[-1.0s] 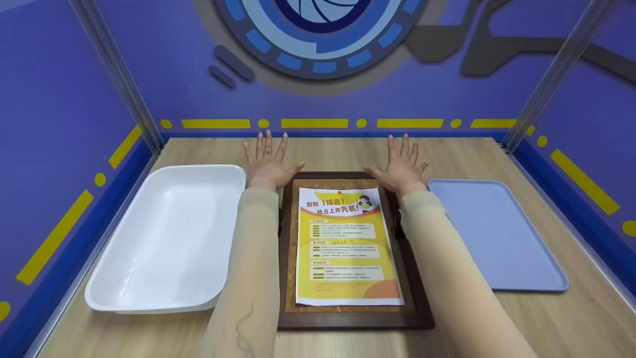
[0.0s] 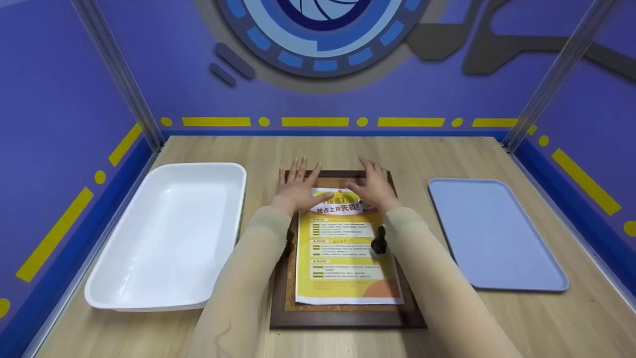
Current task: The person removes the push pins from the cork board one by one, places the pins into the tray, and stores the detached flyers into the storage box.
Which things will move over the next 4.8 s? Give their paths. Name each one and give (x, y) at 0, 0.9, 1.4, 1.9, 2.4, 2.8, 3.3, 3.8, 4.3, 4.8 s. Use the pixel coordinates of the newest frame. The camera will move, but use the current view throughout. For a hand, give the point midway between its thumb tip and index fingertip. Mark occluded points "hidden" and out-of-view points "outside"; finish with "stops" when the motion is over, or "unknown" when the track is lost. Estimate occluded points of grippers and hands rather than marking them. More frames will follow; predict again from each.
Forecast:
red push pin: (340, 191) (341, 191) (350, 188) (391, 182) (447, 195) (453, 212) stops
right hand: (357, 173) (344, 196) (355, 191) (394, 187) (450, 199) (456, 215) (461, 208) (430, 193) (406, 209) (403, 214)

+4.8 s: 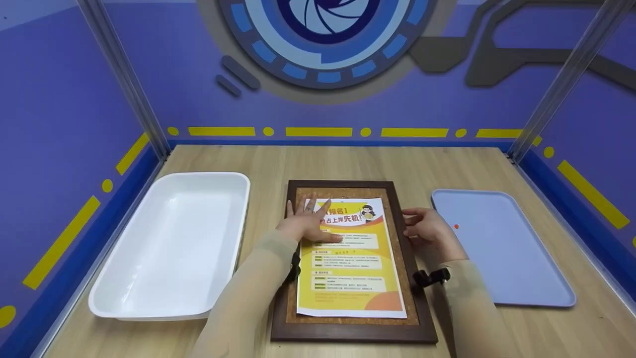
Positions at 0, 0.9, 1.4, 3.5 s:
yellow and white printed flyer: (347, 254) (347, 254) (347, 251) (197, 243)

